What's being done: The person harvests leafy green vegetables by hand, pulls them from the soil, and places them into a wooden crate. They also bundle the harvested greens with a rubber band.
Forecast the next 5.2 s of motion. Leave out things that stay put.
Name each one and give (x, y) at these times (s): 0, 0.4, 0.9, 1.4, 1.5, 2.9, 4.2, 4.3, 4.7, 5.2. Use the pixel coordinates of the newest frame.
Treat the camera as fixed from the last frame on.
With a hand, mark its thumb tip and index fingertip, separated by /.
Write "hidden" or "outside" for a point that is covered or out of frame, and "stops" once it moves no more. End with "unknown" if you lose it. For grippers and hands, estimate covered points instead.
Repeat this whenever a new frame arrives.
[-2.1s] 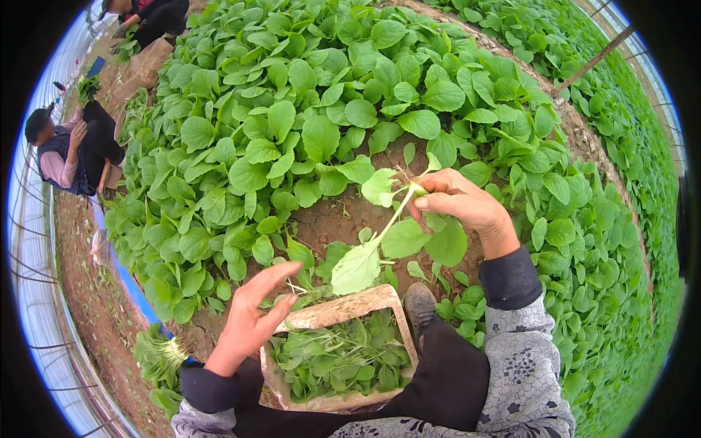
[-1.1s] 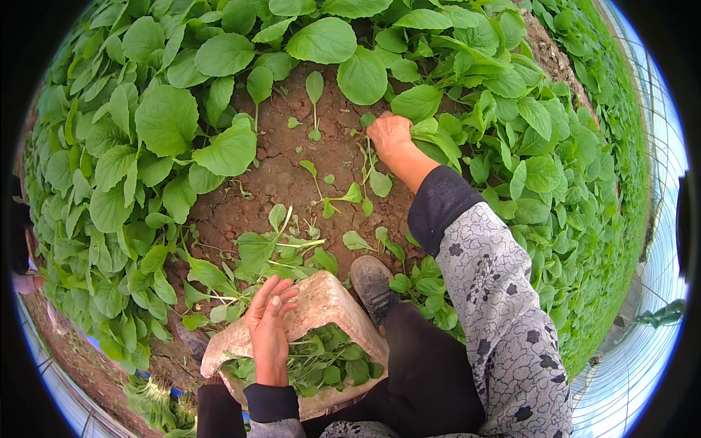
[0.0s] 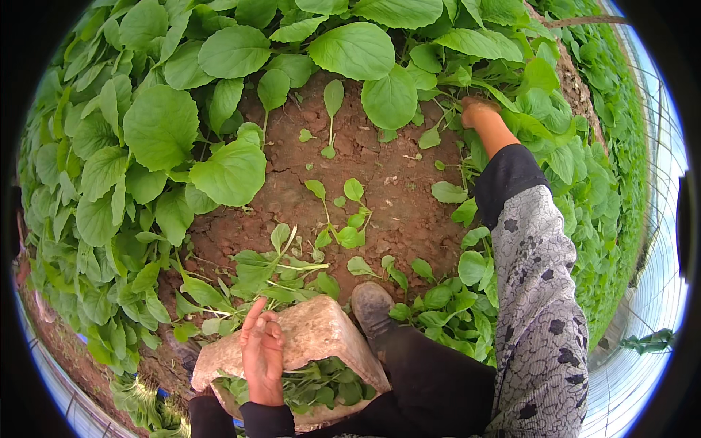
large bunch of leafy greens: (515, 115) (519, 123) (393, 267) outside outside outside outside outside outside outside
left hand: (259, 321)/(260, 301) (257, 320)/(259, 298) (237, 381)/(229, 346) outside outside outside/(230, 428) outside outside outside outside
right hand: (470, 115)/(466, 104) (463, 121)/(462, 111) (356, 233)/(343, 195) outside outside outside/(212, 416) outside outside outside outside

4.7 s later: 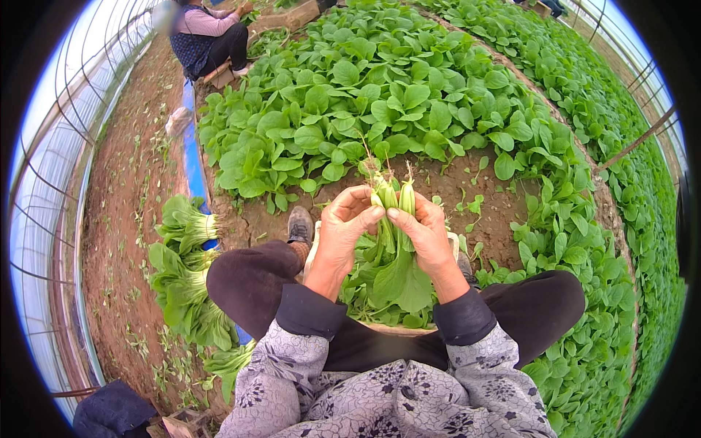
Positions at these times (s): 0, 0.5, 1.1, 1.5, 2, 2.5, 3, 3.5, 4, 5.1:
large bunch of leafy greens: (394, 235) (395, 234) (390, 244) (386, 235) (383, 232) (383, 233) (332, 234) (314, 185) (326, 168) (329, 172)
left hand: (377, 209)/(375, 186) (379, 209)/(379, 189) (388, 204)/(395, 180) (381, 195)/(388, 177) (386, 196)/(394, 180) (375, 198)/(378, 184) (321, 210)/(323, 189) (303, 168)/(279, 155) (310, 157)/(308, 156) (317, 166)/(316, 165)
right hand: (389, 215)/(384, 194) (401, 205)/(403, 192) (389, 212)/(386, 196) (389, 211)/(394, 195) (395, 204)/(396, 189) (401, 200)/(400, 178) (318, 246)/(321, 200) (402, 175)/(398, 184) (377, 167)/(373, 172) (360, 178)/(361, 181)

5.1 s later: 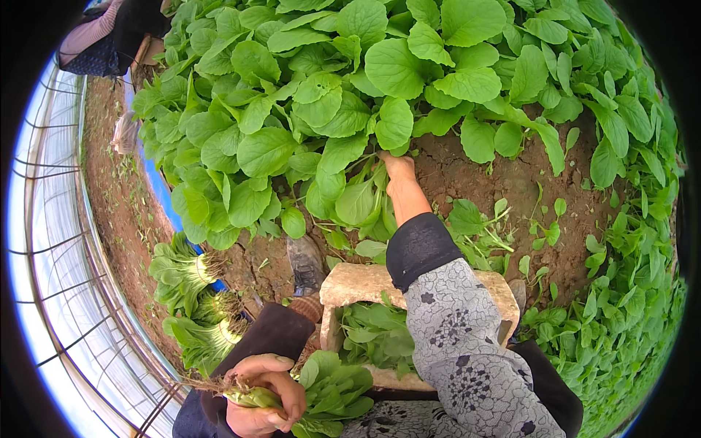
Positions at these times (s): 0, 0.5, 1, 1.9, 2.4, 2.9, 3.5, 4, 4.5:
white foam crate: (394, 326) (394, 326) (394, 326) (394, 326) (394, 326) (394, 326) (394, 326) (394, 326) (406, 336)
large bunch of leafy greens: (301, 394) (286, 397) (276, 411) outside (338, 424) outside outside (299, 428) (293, 412)
handful of leafy greens: (367, 197) (386, 195) (420, 200) outside outside outside hidden hidden hidden
left hand: (276, 416)/(275, 355) (276, 426)/(277, 368) outside/(283, 374) outside (386, 431)/(383, 421) outside outside outside/(289, 424) (313, 408)/(307, 391)
right hand: (377, 151)/(379, 152) (373, 166)/(382, 162) (409, 174)/(413, 177) outside outside outside/(481, 422) outside (327, 428)/(321, 432) (341, 386)/(353, 376)

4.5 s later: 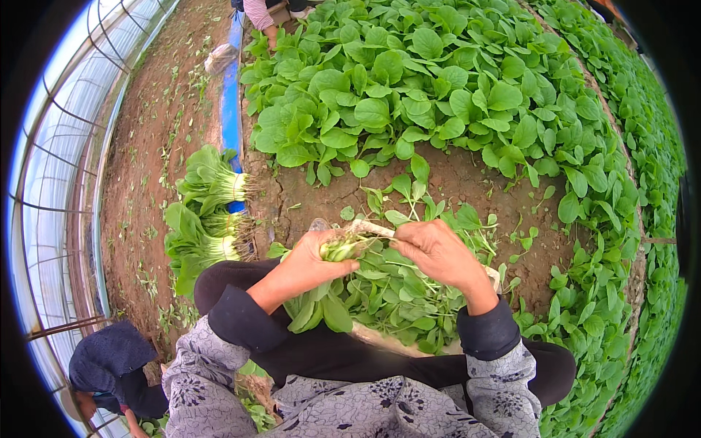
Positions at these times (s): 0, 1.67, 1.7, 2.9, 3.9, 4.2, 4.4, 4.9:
large bunch of leafy greens: (326, 279) (351, 275) (355, 274) (392, 264) (416, 284) (391, 276) (398, 287) (369, 289)
handful of leafy greens: hidden (605, 244) (603, 245) (579, 300) (487, 237) (451, 255) (461, 258) (458, 258)
left hand: (358, 268)/(359, 251) (320, 242)/(318, 224) (326, 243)/(322, 227) (384, 228)/(377, 213) (465, 279)/(464, 233) (429, 261)/(431, 230) (443, 281)/(440, 251) (417, 286)/(419, 261)
right hand: (396, 244)/(403, 246) (593, 256)/(595, 254) (599, 264)/(600, 260) (561, 285)/(563, 283) (484, 203)/(479, 183) (458, 235)/(454, 213) (459, 226)/(463, 211) (492, 215)/(505, 186)

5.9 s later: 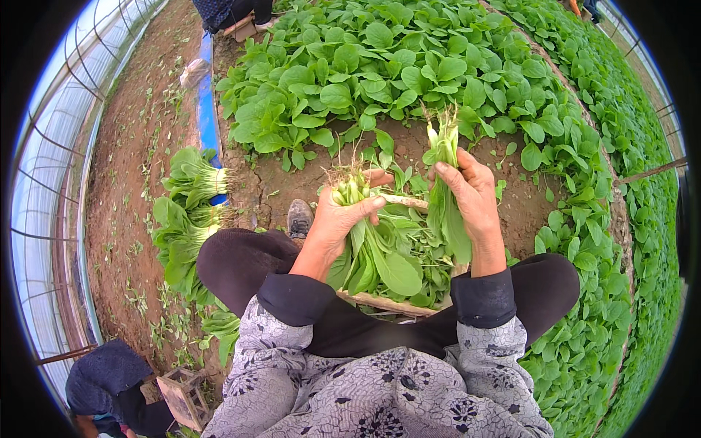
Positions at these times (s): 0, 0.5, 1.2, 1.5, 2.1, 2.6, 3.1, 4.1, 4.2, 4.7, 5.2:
white foam crate: (396, 254) (396, 254) (396, 254) (396, 254) (396, 254) (396, 254) (396, 254) (396, 254) (396, 254) (396, 254) (410, 189)
large bunch of leafy greens: (367, 235) (370, 210) (276, 220) (306, 199) (318, 191) (316, 192) (283, 210) (259, 195) (263, 193) (310, 120) (321, 85)
pile of loose leaves: (429, 194) (429, 194) (429, 194) (420, 202) (383, 192) (388, 205) (381, 238) hidden hidden hidden hidden
small strapped folding stool: (387, 319) (387, 319) (387, 319) (387, 319) (387, 319) (387, 319) (387, 319) (387, 319) (383, 328) (363, 342) (390, 283)
left hand: (384, 198)/(380, 171) (332, 151)/(366, 146) (246, 175)/(239, 167) (267, 157)/(252, 158) (275, 148)/(257, 153) (270, 158)/(255, 157) (230, 171)/(229, 157) (184, 142)/(195, 123) (191, 138)/(199, 122) (279, 85)/(265, 84) (295, 46)/(288, 41)
right hand: (437, 169)/(429, 153) (377, 189)/(387, 152) (441, 191)/(452, 166) (442, 225)/(442, 194) (401, 180)/(374, 163) (406, 211)/(396, 206) (418, 253)/(392, 227) (377, 293)/(381, 292) (372, 322)/(382, 324) (364, 333)/(378, 348) (408, 240)/(403, 220)

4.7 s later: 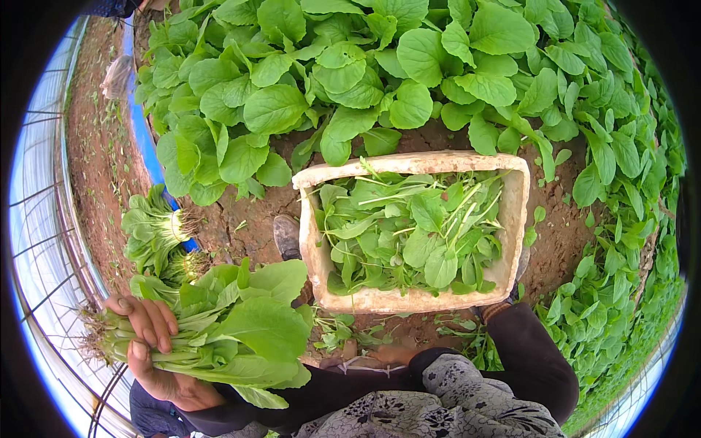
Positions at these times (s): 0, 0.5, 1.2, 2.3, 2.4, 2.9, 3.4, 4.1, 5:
white foam crate: (411, 232) (414, 232) (437, 253) stops
large bunch of leafy greens: (214, 328) (188, 273) (359, 279) (425, 221) (425, 222) (440, 224) (445, 226) (434, 224) (541, 355)
handful of leafy greens: hidden hidden hidden hidden hidden (620, 263) (607, 270) (613, 271) (630, 313)
small strapped folding stool: (361, 361) (385, 321) (385, 321) hidden hidden hidden hidden hidden hidden
left hand: (138, 343)/(121, 301) (88, 238)/(82, 190) (315, 160)/(283, 57) (427, 161)/(408, 130) (426, 164)/(410, 130) (447, 175)/(419, 142) (453, 173)/(426, 140) (437, 175)/(422, 143) (574, 352)/(613, 277)
right hand: (362, 352)/(378, 358) (401, 306)/(396, 287) (618, 304)/(618, 306) (588, 223)/(592, 221) (585, 225)/(588, 221) (603, 238)/(602, 235) (585, 237)/(587, 233) (593, 245)/(595, 242) (651, 287)/(650, 262)

